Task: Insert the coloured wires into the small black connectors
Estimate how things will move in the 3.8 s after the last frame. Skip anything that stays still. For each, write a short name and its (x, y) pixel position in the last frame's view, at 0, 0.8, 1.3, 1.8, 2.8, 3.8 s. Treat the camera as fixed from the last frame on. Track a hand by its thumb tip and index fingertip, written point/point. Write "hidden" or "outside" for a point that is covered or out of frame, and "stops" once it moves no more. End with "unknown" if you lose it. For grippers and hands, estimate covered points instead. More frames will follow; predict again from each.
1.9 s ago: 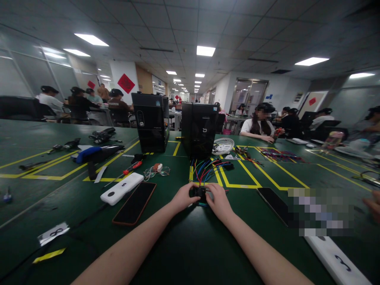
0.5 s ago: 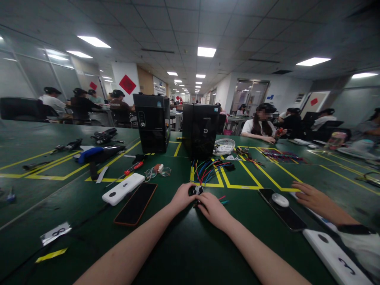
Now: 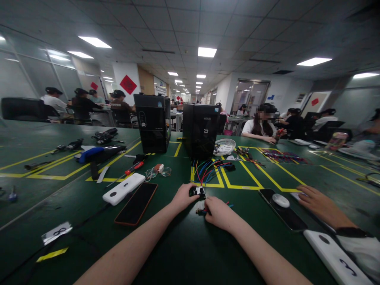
small black connector: (199, 192) (198, 192) (205, 196) (247, 186) stops
bunch of short coloured wires: (208, 210) (210, 205) (212, 201) hidden hidden hidden
left hand: (198, 196)/(198, 187) (199, 198)/(200, 189) (203, 202)/(205, 188) (201, 199)/(205, 191) (201, 199)/(205, 197) (201, 199)/(205, 197)
right hand: (208, 212)/(206, 211) (207, 207)/(201, 204) (209, 201)/(212, 198) (245, 184)/(253, 189) (255, 183)/(255, 183) (250, 184)/(247, 183)

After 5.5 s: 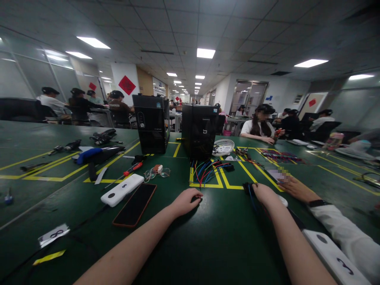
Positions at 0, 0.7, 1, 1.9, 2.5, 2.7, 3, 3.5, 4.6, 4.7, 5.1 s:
small black connector: (248, 188) (247, 188) (247, 187) (195, 195) (197, 195) (197, 196) (198, 196) (199, 194) stops
bunch of short coloured wires: (252, 200) (254, 203) (254, 202) (222, 202) (220, 198) (220, 197) (220, 196) (219, 194) stops
left hand: (199, 199)/(203, 198) (199, 199)/(203, 198) (199, 199)/(203, 198) (193, 190)/(197, 190) (196, 190)/(200, 189) (196, 192)/(201, 191) (196, 191)/(201, 190) (200, 196)/(202, 187) (197, 198)/(199, 189) (196, 195)/(197, 187) (195, 195)/(197, 187)
right hand: (253, 183)/(253, 188) (255, 184)/(252, 184) (254, 184)/(252, 185) (196, 207)/(197, 191) (197, 203)/(196, 190) (198, 202)/(196, 194) (201, 202)/(197, 194) (204, 198)/(199, 194) (205, 193)/(202, 193) (203, 196)/(200, 196) (204, 193)/(200, 188)

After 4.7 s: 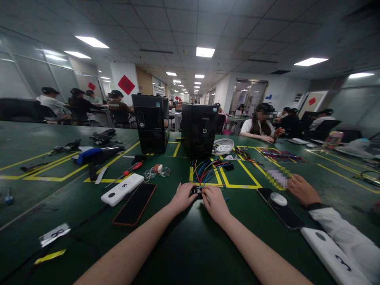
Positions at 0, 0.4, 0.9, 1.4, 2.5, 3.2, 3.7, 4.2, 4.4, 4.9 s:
bunch of short coloured wires: (219, 192) (217, 194) (211, 197) (209, 198) (209, 203) (200, 206) (199, 206) stops
left hand: (196, 195)/(197, 187) (195, 194)/(197, 187) (196, 195)/(197, 187) (197, 197)/(198, 188) (201, 200)/(204, 190) (196, 194)/(196, 185) stops
right hand: (203, 195)/(200, 195) (204, 193)/(201, 187) (206, 191)/(203, 190) (207, 189)/(205, 189) (206, 191)/(203, 190) (202, 207)/(200, 206) (207, 205)/(202, 206) (201, 203)/(196, 203) (199, 206)/(194, 205) (200, 205)/(193, 200)

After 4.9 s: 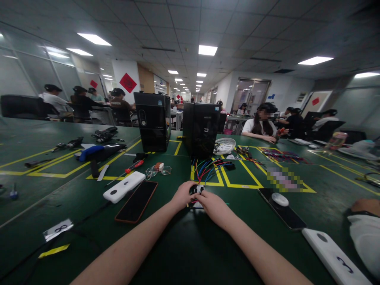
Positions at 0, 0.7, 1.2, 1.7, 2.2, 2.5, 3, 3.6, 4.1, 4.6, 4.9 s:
small black connector: (197, 189) (199, 190) (199, 190) (198, 190) (202, 196) (233, 183) (248, 184) stops
bunch of short coloured wires: (198, 206) (199, 207) (199, 207) (199, 204) (208, 201) (218, 195) (234, 188) (250, 179) (248, 179) (253, 190) (257, 198)
left hand: (198, 195)/(199, 186) (199, 194)/(199, 185) (199, 194)/(199, 185) (198, 194)/(199, 185) (203, 203)/(205, 185) (201, 200)/(204, 183) (200, 199)/(204, 184) (200, 199)/(204, 190) stops
right hand: (201, 203)/(194, 199) (203, 208)/(203, 207) (203, 211)/(203, 209) (206, 209)/(203, 204) (206, 202)/(210, 197) (233, 185)/(239, 185) (251, 180)/(257, 181) (251, 180)/(250, 178) (250, 182)/(247, 181) (251, 180)/(251, 182) (259, 178)/(261, 180)

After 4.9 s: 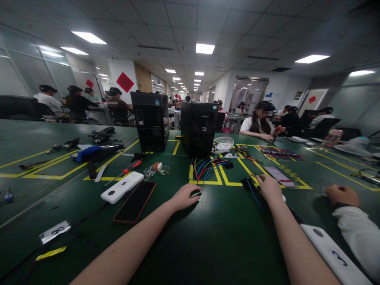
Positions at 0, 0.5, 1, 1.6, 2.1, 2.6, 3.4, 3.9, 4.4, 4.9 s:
small black connector: (247, 183) (247, 183) (247, 182) (247, 182) (247, 182) (247, 183) (202, 191) (195, 193) stops
bunch of short coloured wires: (255, 196) (256, 195) (255, 195) (255, 195) (257, 196) (256, 195) (236, 195) (220, 195) (224, 196) (222, 192)
left hand: (199, 198)/(203, 191) (199, 197)/(202, 192) (200, 197)/(203, 193) (199, 197)/(203, 193) (199, 197)/(203, 193) (199, 197)/(203, 194) (194, 186)/(197, 186) (193, 185)/(196, 186) (198, 195)/(200, 187) (199, 199)/(201, 191)
right hand: (257, 176)/(259, 178) (254, 179)/(254, 178) (253, 182)/(252, 179) (255, 179)/(254, 179) (254, 183)/(250, 181) (253, 184)/(249, 183) (209, 195)/(204, 191) (200, 200)/(194, 192) (201, 194)/(198, 188) (200, 196)/(196, 195)

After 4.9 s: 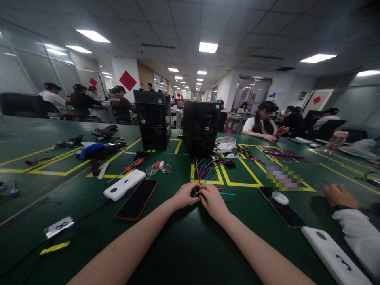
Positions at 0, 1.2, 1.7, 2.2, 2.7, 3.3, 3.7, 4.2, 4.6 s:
bunch of short coloured wires: (224, 192) (220, 194) (215, 200) (202, 207) (203, 209) (210, 204) (209, 204) (200, 206) (201, 209)
right hand: (201, 196)/(197, 194) (205, 193)/(201, 190) (208, 188)/(205, 189) (200, 198)/(197, 196) (204, 191)/(202, 191) (206, 190)/(204, 191) (206, 190)/(204, 190) (203, 207)/(198, 199) (205, 209)/(201, 206)

